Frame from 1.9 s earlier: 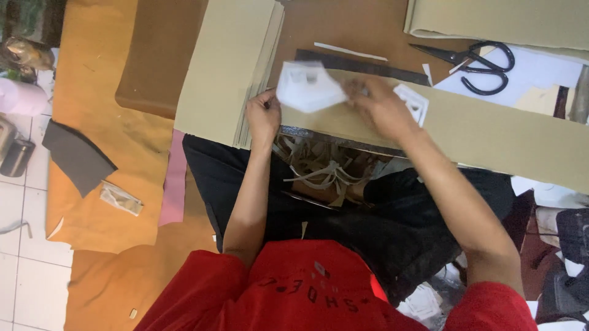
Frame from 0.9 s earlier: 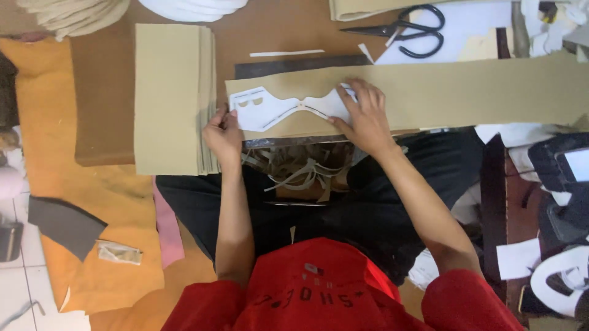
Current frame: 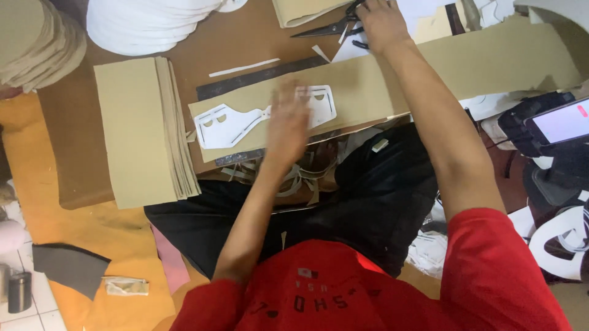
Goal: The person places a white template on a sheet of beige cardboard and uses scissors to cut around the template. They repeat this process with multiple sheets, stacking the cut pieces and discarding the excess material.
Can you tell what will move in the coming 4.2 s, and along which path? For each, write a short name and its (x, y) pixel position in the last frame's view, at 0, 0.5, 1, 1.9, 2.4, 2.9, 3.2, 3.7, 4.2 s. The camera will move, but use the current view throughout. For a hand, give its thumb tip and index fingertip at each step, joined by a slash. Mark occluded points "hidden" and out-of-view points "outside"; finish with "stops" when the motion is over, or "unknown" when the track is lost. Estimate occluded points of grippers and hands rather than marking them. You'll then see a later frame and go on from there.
black scissors: (348, 26) (353, 29) (349, 181) (356, 168) (346, 159) (344, 155) (344, 152) (344, 152) (342, 147)
long beige cardboard strip: (396, 83) (396, 83) (396, 83) (396, 83) (382, 84) stops
left hand: (303, 112)/(298, 88) (330, 109)/(326, 83) (319, 102)/(320, 81) (321, 122)/(323, 101) (332, 129)/(326, 102) (329, 128)/(326, 102) (328, 128)/(326, 102) (324, 123)/(324, 94) (317, 123)/(325, 93)
right hand: (372, 31)/(359, 14) (366, 55)/(369, 36) (342, 184)/(344, 197) (351, 167)/(346, 186) (342, 160)/(339, 179) (341, 153)/(337, 180) (343, 152)/(338, 178) (341, 154)/(338, 179) (340, 152)/(337, 170)

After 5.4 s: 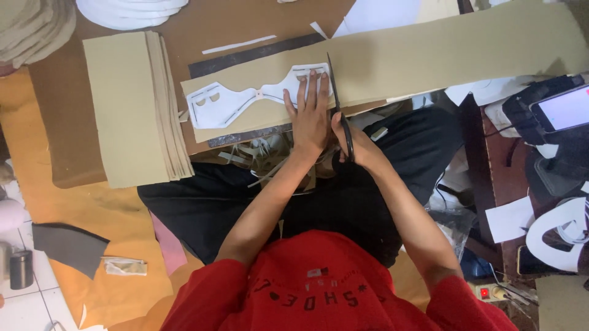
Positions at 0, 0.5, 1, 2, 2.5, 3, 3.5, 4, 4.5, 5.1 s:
white bow-shaped template: (259, 93) (258, 92) (258, 92) (259, 94) (257, 94) (255, 96) (256, 94) (262, 94) (255, 95) (251, 81)
black scissors: (339, 112) (338, 110) (337, 93) (349, 86) (358, 96) (344, 107) (342, 88) (354, 66) stops
long beige cardboard strip: (387, 63) (384, 63) (387, 61) (403, 61) (440, 52) stops
rectangular beige cardboard piece: hidden hidden hidden hidden (246, 81) (242, 85) (240, 85) (226, 105) stops
left hand: (329, 104)/(325, 74) (340, 106)/(325, 74) (329, 99)/(325, 74) (333, 107)/(323, 77) (314, 105)/(315, 74) (300, 103)/(302, 75) (307, 104)/(310, 75) (277, 110)/(262, 88) (202, 120)/(190, 115) (207, 120)/(199, 120)
right hand: (334, 108)/(327, 139) (329, 108)/(332, 141) (334, 91)/(323, 114) (358, 75)/(337, 116) (363, 92)/(348, 122) (354, 104)/(333, 136) (339, 89)/(338, 122) (349, 83)/(371, 73) (305, 98)/(316, 65) (301, 48)/(310, 38)

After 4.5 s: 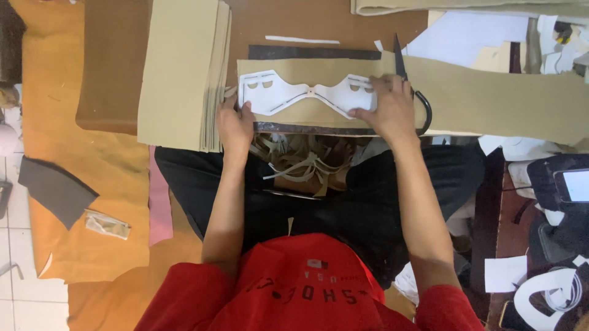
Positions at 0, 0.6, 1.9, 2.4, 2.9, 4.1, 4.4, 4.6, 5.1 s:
white bow-shaped template: (310, 91) (307, 77) (304, 29) stops
black scissors: (405, 85) (405, 85) (405, 85) (405, 85) (405, 85) (312, 50) stops
rectangular beige cardboard piece: (310, 101) (310, 101) (184, 74) (170, 68) (176, 67) stops
left hand: (248, 99)/(236, 92) (251, 101)/(240, 99) (170, 133)/(174, 131) (170, 126)/(173, 133) (226, 119)/(217, 111) (297, 75)/(300, 65) (321, 88)/(326, 73) (366, 112)/(369, 107) (379, 102)/(375, 96)
right hand: (355, 108)/(375, 80) (362, 61)/(373, 54) (231, 41)/(240, 27) (186, 19)/(200, 7) (317, 57)/(326, 44) (317, 70)/(328, 59) (349, 80)/(370, 67) (372, 98)/(387, 89) (396, 102)/(403, 86)

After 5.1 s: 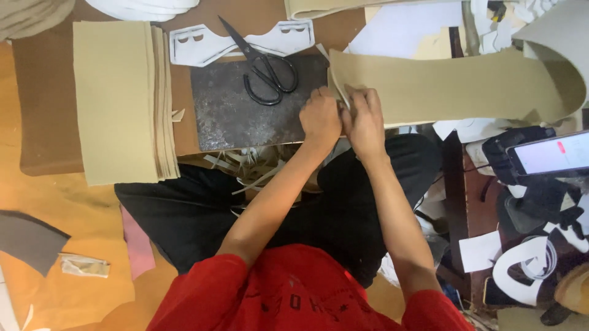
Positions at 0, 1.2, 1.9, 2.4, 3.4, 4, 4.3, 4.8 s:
white bow-shaped template: (239, 43) (239, 43) (239, 43) (239, 43) (239, 43) (235, 35) (260, 16) (342, 8)
long beige cardboard strip: (446, 89) (440, 86) (465, 82) (408, 85) (360, 96) (343, 98) (336, 101) (317, 107)
left hand: (332, 102)/(326, 97) (320, 87)/(323, 87) (377, 64)/(382, 54) (299, 78)/(298, 69) (236, 103)/(227, 106) (237, 106)/(226, 96) (234, 108)/(231, 89) (231, 90)/(220, 71)
right hand: (345, 102)/(348, 85) (344, 120)/(341, 97) (469, 87)/(447, 75) (494, 75)/(487, 68) (451, 100)/(491, 111) (289, 26)/(299, 29) outside/(323, 8) (383, 23)/(396, 28)

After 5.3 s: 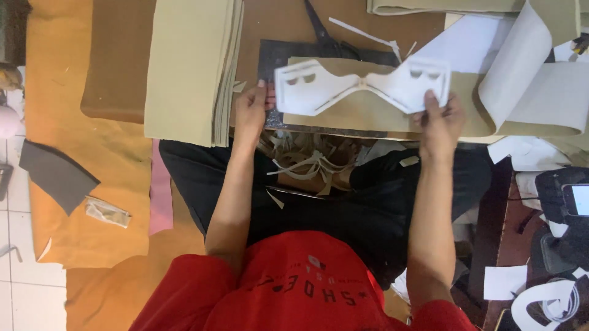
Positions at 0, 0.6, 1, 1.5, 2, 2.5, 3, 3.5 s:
white bow-shaped template: (362, 83) (360, 92) (352, 93) (354, 93) (357, 96) (363, 95) (360, 95) (354, 95)
black scissors: (326, 41) (326, 41) (325, 39) (316, 16) (324, 10) stops
long beige cardboard strip: (410, 118) (410, 118) (454, 100) (431, 87) (415, 73) (447, 89) (497, 108) (518, 110)
left hand: (262, 82)/(273, 85) (303, 97)/(283, 89) (303, 98)/(285, 91) (301, 98)/(283, 88) (286, 96)/(282, 88) (293, 93)/(286, 94) (302, 86)/(291, 87) (293, 88)/(284, 87)
right hand: (431, 91)/(434, 90) (411, 107)/(430, 104) (321, 49)/(344, 42) (313, 25)/(316, 12) (326, 96)/(327, 73) (330, 102)/(326, 81) (337, 105)/(337, 82) (477, 101)/(557, 71)

